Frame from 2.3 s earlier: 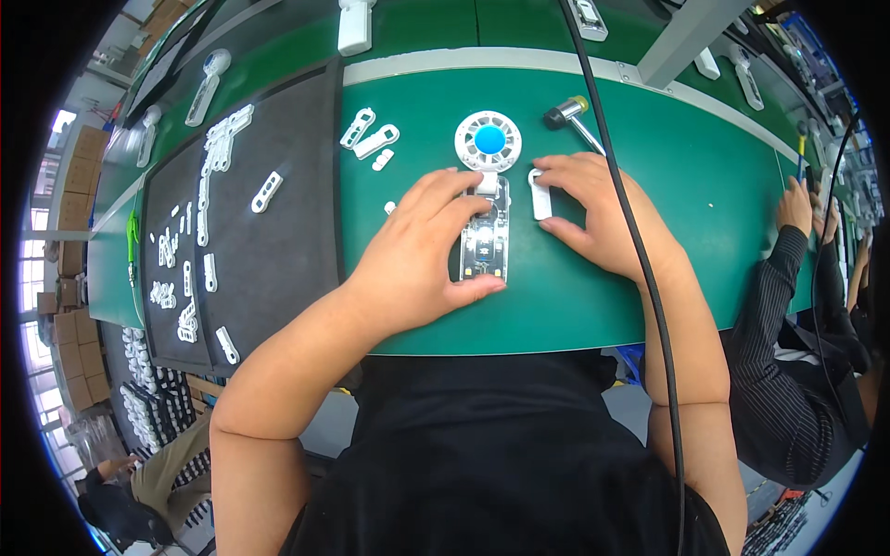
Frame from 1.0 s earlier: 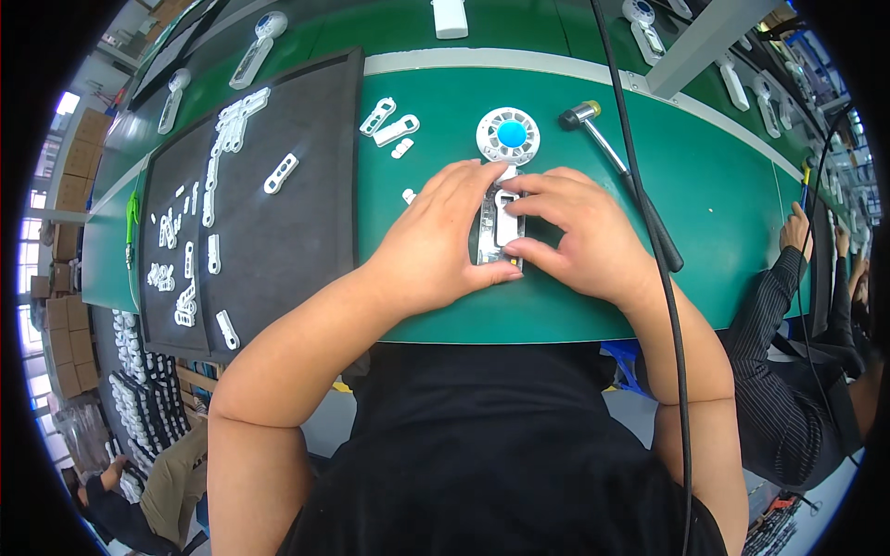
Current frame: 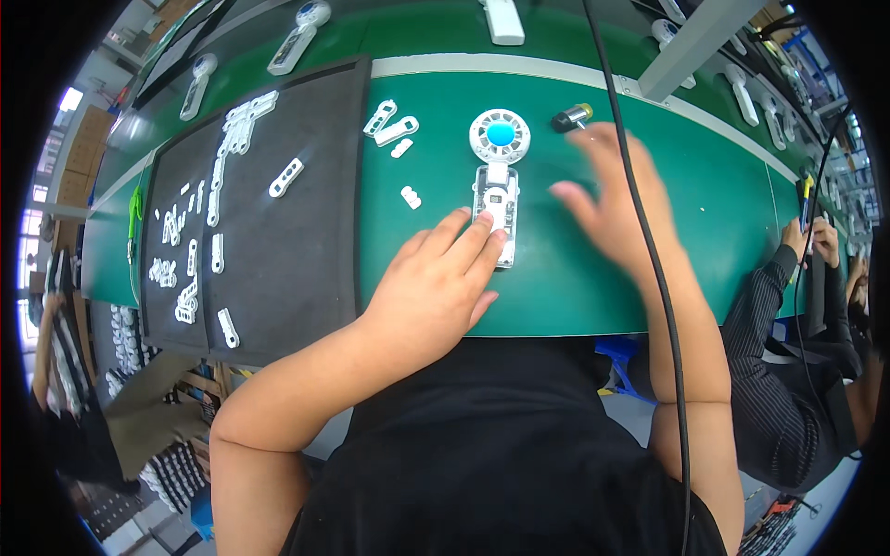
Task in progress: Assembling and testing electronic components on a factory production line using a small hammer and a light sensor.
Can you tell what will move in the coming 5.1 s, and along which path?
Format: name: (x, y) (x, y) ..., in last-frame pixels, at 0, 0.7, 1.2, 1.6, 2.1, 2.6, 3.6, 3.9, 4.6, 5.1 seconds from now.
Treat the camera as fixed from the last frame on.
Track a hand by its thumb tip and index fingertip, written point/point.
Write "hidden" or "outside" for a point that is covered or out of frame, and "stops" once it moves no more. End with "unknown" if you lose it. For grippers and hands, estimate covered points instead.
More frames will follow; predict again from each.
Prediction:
small mallet with black handle: (606, 164) (590, 261) (560, 251) (541, 246) (560, 238) (574, 269) (563, 244) (549, 239) (595, 209) (571, 246)
left hand: (482, 295)/(500, 238) (490, 287)/(505, 235) (488, 279)/(508, 234) (481, 279)/(504, 233) (475, 283)/(505, 235) (503, 255)/(492, 168) (494, 279)/(508, 234) (495, 279)/(508, 234) (496, 336)/(525, 321) (471, 331)/(495, 269)
right hand: (577, 184)/(578, 145) (577, 262)/(558, 200) (572, 254)/(552, 193) (560, 246)/(534, 186) (573, 249)/(548, 190) (579, 283)/(561, 217) (566, 249)/(547, 187) (554, 245)/(526, 189) (591, 221)/(574, 148) (577, 250)/(553, 192)

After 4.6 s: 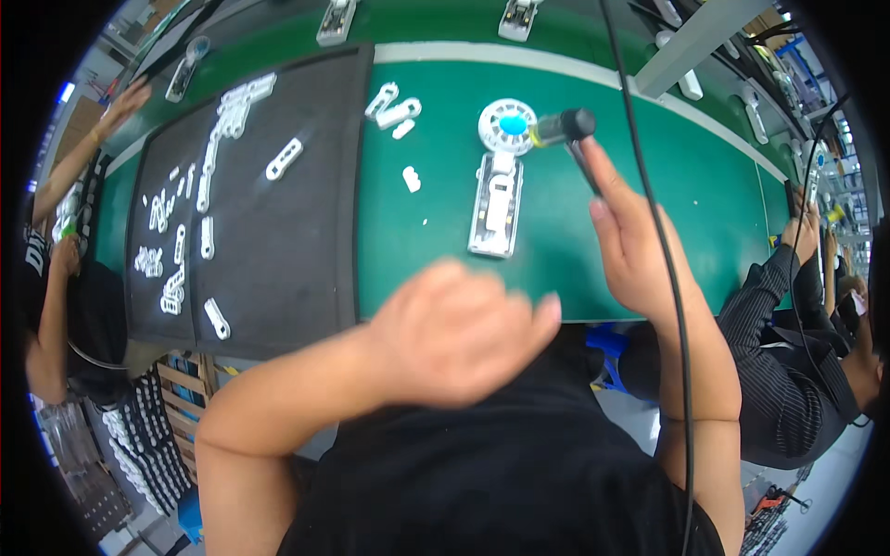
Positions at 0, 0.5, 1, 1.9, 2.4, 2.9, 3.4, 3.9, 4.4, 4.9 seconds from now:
white handheld fan with blue hub: (501, 177) (501, 177) (501, 177) (501, 177) (501, 177) (504, 173) (504, 175) (509, 161) (405, 145) (400, 132)
white plastic button cover: (498, 203) (498, 203) (499, 198) (501, 196) (497, 197) (493, 200) (488, 209) (492, 213) (424, 201) (434, 189)
small mallet with black handle: (599, 192) (570, 230) (579, 227) (556, 217) (597, 193) (617, 192) stops
left hand: (501, 321)/(532, 303) (472, 319)/(497, 254) (490, 297)/(501, 229) (489, 284)/(503, 224) (482, 277)/(496, 219) (470, 262)/(483, 211) (467, 271)/(482, 218) (477, 262)/(486, 204) (425, 192)/(432, 166) (422, 175)/(434, 157)
right hand: (591, 207)/(577, 134) (575, 237)/(552, 180) (579, 240)/(555, 178) (566, 218)/(541, 159) (592, 206)/(574, 151) (497, 135)/(500, 86) (478, 158)/(487, 102) (483, 158)/(494, 98) (445, 222)/(460, 125) (445, 228)/(437, 156)

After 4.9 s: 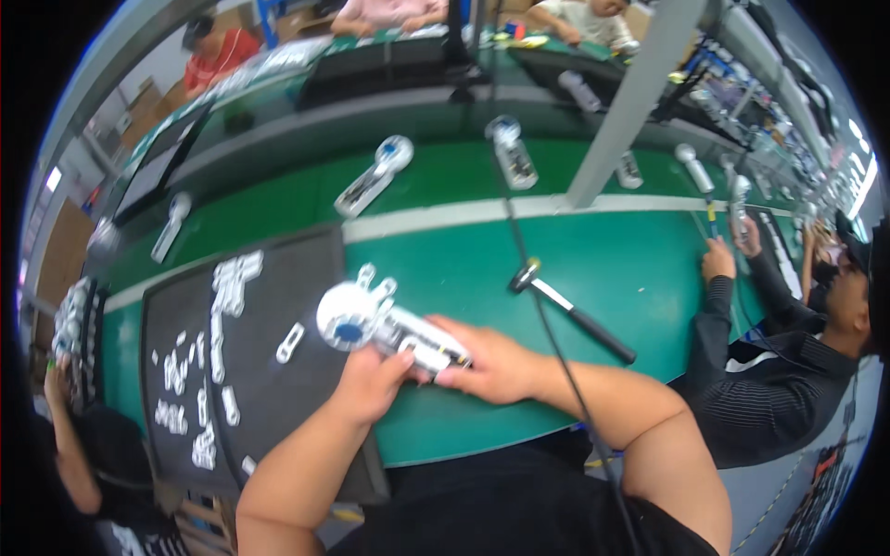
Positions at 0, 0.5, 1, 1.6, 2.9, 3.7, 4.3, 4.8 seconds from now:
white handheld fan with blue hub: (392, 329) (390, 331) (521, 111) (551, 86) (520, 91) (520, 91) (520, 91) hidden
white handheld fan with blue hub: (375, 175) (375, 175) (375, 175) (375, 175) (471, 198) (454, 306) (433, 295) (464, 292)
white plastic button cover: (423, 356) (429, 354) (528, 128) hidden hidden hidden hidden hidden
white plastic button cover: hidden hidden hidden hidden hidden hidden (407, 320) (507, 326)
left hand: (411, 348)/(417, 329) (414, 345)/(422, 325) (432, 365)/(429, 332) (427, 391)/(431, 361) (446, 351)/(445, 342) (272, 317)/(260, 309) (376, 334)/(375, 325) (486, 349)/(465, 294)
right hand: (438, 387)/(418, 326) (440, 374)/(422, 316) (537, 128)/(521, 135) (531, 85)/(534, 88) (479, 167)/(487, 161) (459, 272)/(447, 234) (437, 309)/(410, 298) (524, 345)/(518, 316)

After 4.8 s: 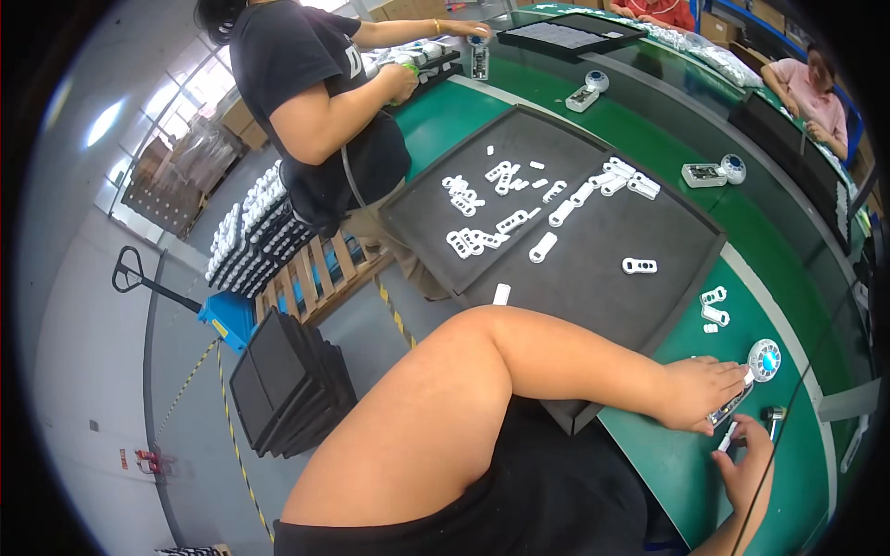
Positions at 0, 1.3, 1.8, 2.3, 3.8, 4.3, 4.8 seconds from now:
white plastic button cover: (727, 436) (726, 421) (736, 401) (729, 393) stops
small mallet with black handle: (772, 452) (772, 452) (772, 452) (772, 452) (758, 454) (751, 445) (737, 450)
left hand: (704, 433)/(740, 385) (697, 428)/(733, 385) (700, 427)/(752, 367) (703, 426)/(753, 362) (678, 436)/(719, 409) stops
right hand: (717, 460)/(739, 439) (716, 441)/(734, 420) (724, 422)/(745, 400) (716, 414)/(734, 392) (745, 475)/(761, 454) (730, 473)/(757, 432) (728, 472)/(748, 429)

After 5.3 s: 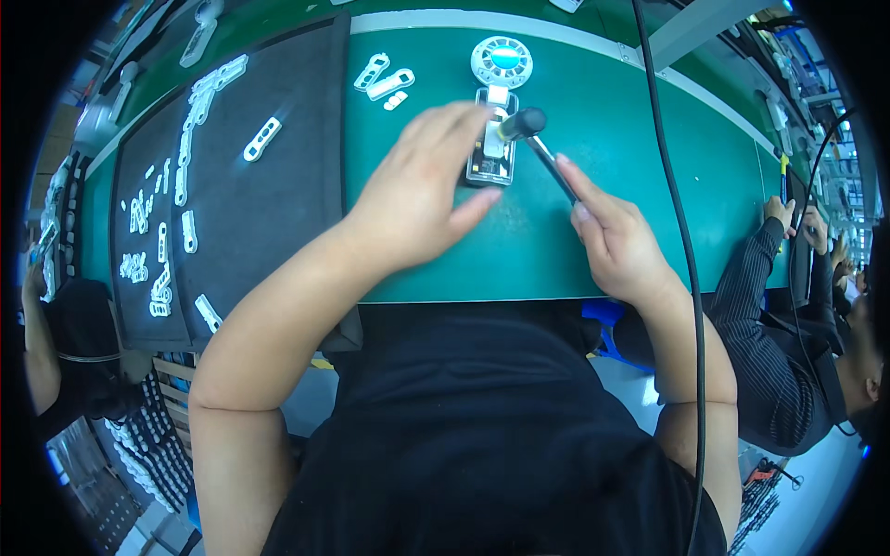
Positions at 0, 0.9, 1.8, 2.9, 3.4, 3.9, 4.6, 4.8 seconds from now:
white handheld fan with blue hub: (495, 111) (498, 115) (516, 111) outside outside stops
white handheld fan with blue hub: (226, 9) (226, 9) (226, 9) (226, 9) (509, 39) (493, 151) (501, 128) (501, 128)
white plastic button cover: hidden hidden hidden hidden hidden hidden (298, 68) (538, 169)
small mallet with black handle: (566, 182) (593, 195) (626, 168) stops
left hand: (486, 197)/(497, 126) (493, 184)/(494, 118) (480, 195)/(480, 127) outside (481, 96)/(453, 15) (242, 132)/(228, 121) (281, 90)/(274, 87) (480, 169)/(485, 155)
right hand: (583, 212)/(560, 156) (604, 222)/(583, 168) (524, 139)/(512, 125) (476, 175)/(468, 166) (514, 129)/(542, 65) (493, 216)/(472, 141) (507, 210)/(496, 165) (561, 173)/(518, 143)

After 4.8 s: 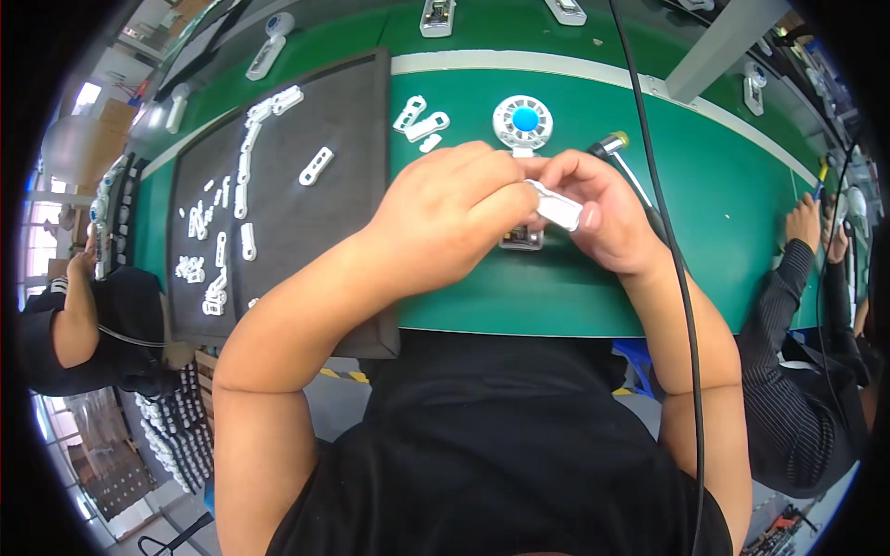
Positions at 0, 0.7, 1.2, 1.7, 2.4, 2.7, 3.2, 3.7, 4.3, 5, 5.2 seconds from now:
white plastic button cover: (555, 206) (566, 188) (567, 181) (571, 170) (554, 171) (538, 181) (534, 189) (531, 183) stops
small mallet with black handle: (649, 207) (649, 207) (649, 207) (649, 207) (649, 207) (649, 207) (649, 207) (649, 207) (657, 210) (599, 228) (634, 222)
left hand: (505, 206)/(507, 194) (526, 242)/(523, 159) (529, 237)/(527, 168) (530, 236)/(530, 173) (535, 240)/(529, 162) (536, 238)/(525, 139) (540, 240)/(528, 137) (518, 279)/(537, 207) (524, 271)/(536, 211) stops
right hand: (572, 210)/(539, 182) (572, 210)/(567, 177) (571, 205)/(568, 172) (572, 193)/(576, 163) (558, 197)/(564, 161) (544, 208)/(544, 172) (537, 214)/(538, 181) (548, 200)/(538, 181) (652, 230)/(658, 196) (616, 244)/(603, 187) (621, 249)/(612, 185)

